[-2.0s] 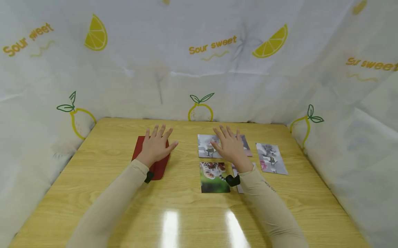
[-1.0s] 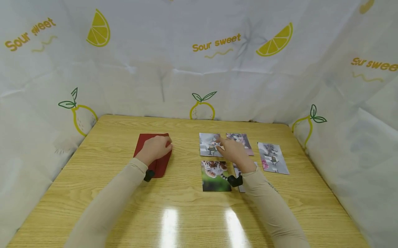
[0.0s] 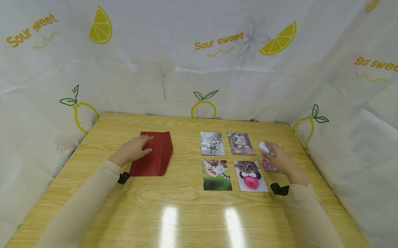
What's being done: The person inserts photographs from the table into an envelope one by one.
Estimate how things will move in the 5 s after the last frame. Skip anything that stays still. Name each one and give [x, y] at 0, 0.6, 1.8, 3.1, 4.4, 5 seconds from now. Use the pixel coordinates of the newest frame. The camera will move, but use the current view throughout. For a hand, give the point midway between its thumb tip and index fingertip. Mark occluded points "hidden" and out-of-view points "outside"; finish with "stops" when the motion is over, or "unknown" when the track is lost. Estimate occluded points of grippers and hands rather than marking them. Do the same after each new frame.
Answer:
red envelope: [152, 154] [152, 154] [152, 154] [154, 153] [170, 154] [170, 154]
left hand: [156, 144] [153, 155] [153, 159] [152, 155] [169, 156] [169, 156]
right hand: [269, 148] [281, 158] [283, 164] [282, 163] unknown

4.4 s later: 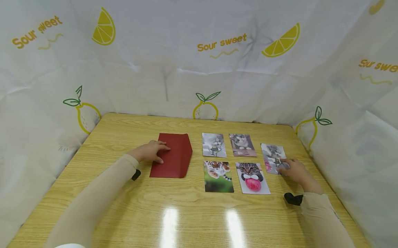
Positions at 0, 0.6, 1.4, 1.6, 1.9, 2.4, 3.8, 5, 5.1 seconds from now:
gray kitten photo with pink flower: [275, 158] [275, 158] [276, 159] [276, 159] [275, 159] [275, 159] [276, 145] [210, 149] [206, 149]

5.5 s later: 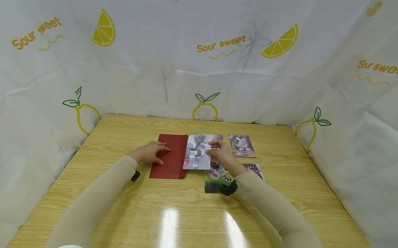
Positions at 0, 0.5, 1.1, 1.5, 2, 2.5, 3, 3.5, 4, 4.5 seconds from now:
gray kitten photo with pink flower: [198, 152] [193, 155] [190, 157] stops
right hand: [212, 148] [206, 151] [204, 153] [203, 154] [201, 154] [201, 155] [201, 154] stops

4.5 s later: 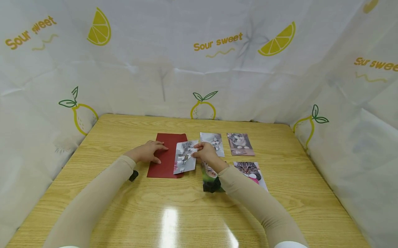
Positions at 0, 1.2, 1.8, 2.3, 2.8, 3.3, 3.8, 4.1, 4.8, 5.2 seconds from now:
gray kitten photo with pink flower: [185, 157] [183, 157] [181, 155] [180, 155] [179, 155] [178, 156] stops
right hand: [196, 152] [194, 153] [190, 152] [188, 151] [186, 153] [184, 154] [182, 155] stops

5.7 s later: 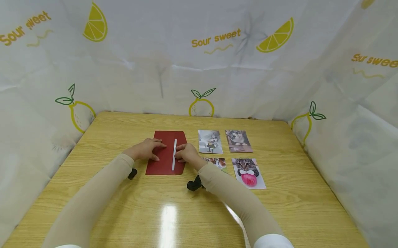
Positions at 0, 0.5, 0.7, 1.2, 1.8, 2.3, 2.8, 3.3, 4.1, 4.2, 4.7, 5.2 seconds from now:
tabby cat photo with pink ball: [248, 173] [248, 173] [248, 173] [248, 173] [248, 173] [249, 174] [250, 175] [250, 175] [256, 168] [256, 165] [243, 153] [218, 148]
right hand: [178, 152] [198, 137] [218, 135] [256, 147] [261, 161] [260, 164] [259, 164] [262, 165] [270, 154] [270, 152] [262, 143] [237, 139]

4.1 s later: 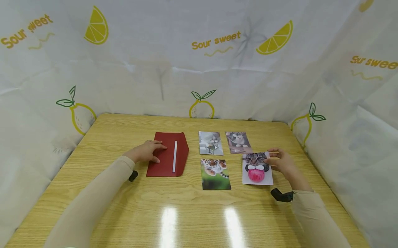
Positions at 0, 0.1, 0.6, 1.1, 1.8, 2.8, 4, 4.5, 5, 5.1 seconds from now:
tabby cat photo with pink ball: [257, 169] [257, 166] [245, 154] [220, 149] [194, 152] [188, 157] [186, 157] [185, 158] [182, 157] [182, 157]
right hand: [271, 156] [271, 153] [263, 144] [238, 140] [210, 142] [202, 145] [199, 148] [197, 147] [194, 148] [193, 148]

